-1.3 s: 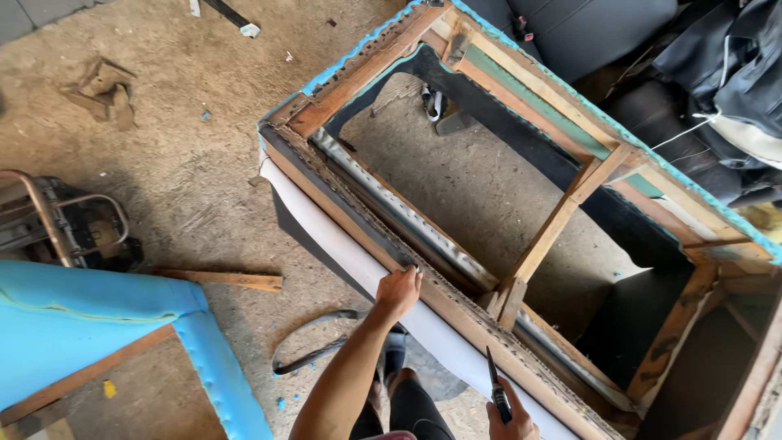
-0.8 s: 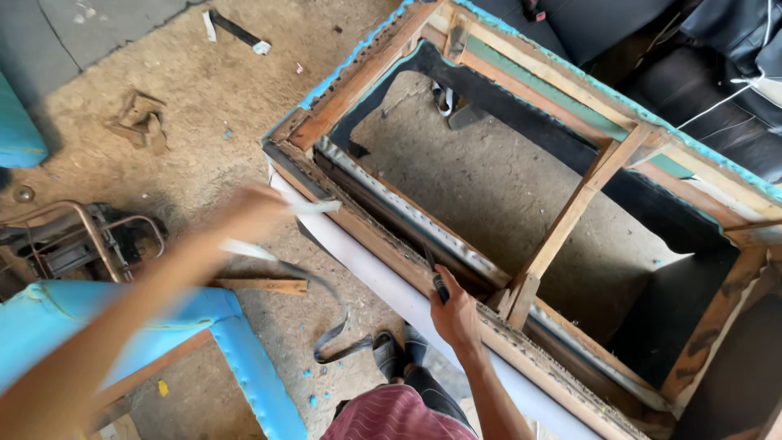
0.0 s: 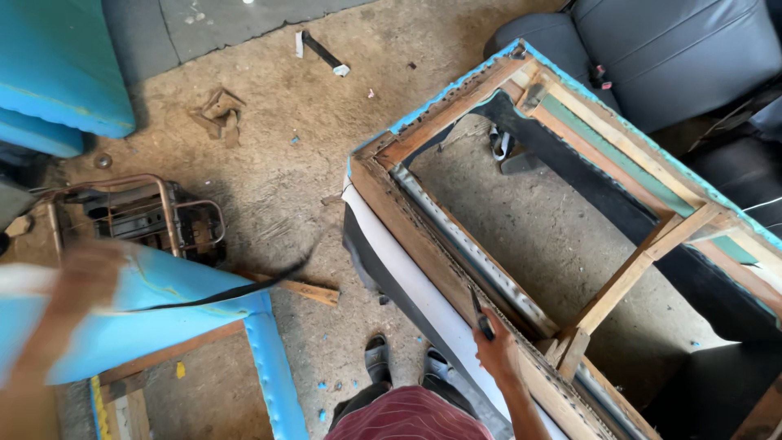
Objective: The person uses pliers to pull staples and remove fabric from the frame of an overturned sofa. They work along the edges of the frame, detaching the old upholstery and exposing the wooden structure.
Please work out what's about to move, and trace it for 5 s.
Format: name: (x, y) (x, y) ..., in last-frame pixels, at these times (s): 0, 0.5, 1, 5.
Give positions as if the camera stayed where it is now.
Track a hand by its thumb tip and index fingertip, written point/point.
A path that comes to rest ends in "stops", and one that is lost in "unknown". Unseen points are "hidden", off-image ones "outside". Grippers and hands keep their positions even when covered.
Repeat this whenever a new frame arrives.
black-handled pliers: (481, 317) (514, 359) (487, 368) (437, 435)
long black-and-white fabric strip: (244, 291) (362, 323) (341, 324) (342, 314)
left hand: (218, 279)/(215, 284) (293, 325)/(286, 319) (273, 347)/(264, 341) unknown
right hand: (477, 334)/(487, 312) (489, 375)/(496, 373) (467, 380)/(467, 386) outside

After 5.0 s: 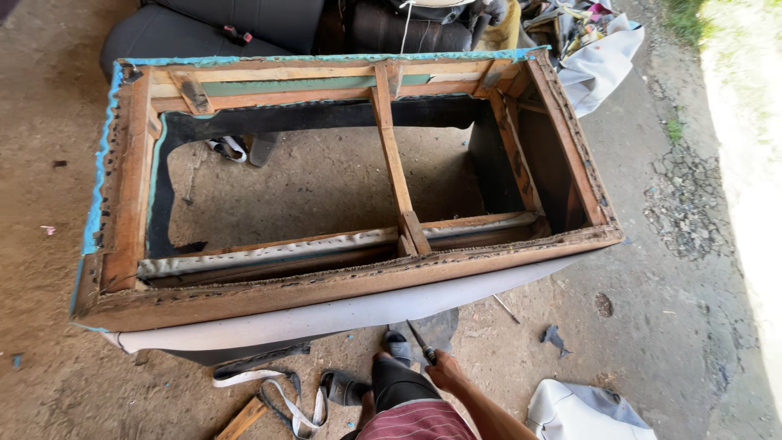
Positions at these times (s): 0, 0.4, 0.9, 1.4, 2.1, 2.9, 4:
black-handled pliers: (423, 345) (442, 330) (451, 258) (443, 233) (444, 234) (431, 243) (404, 206)
right hand: (424, 365)/(431, 358) (446, 351)/(450, 346) (458, 269)/(459, 263) (451, 243)/(457, 239) (454, 244)/(458, 239) (439, 252)/(445, 247) (397, 227)/(407, 211)

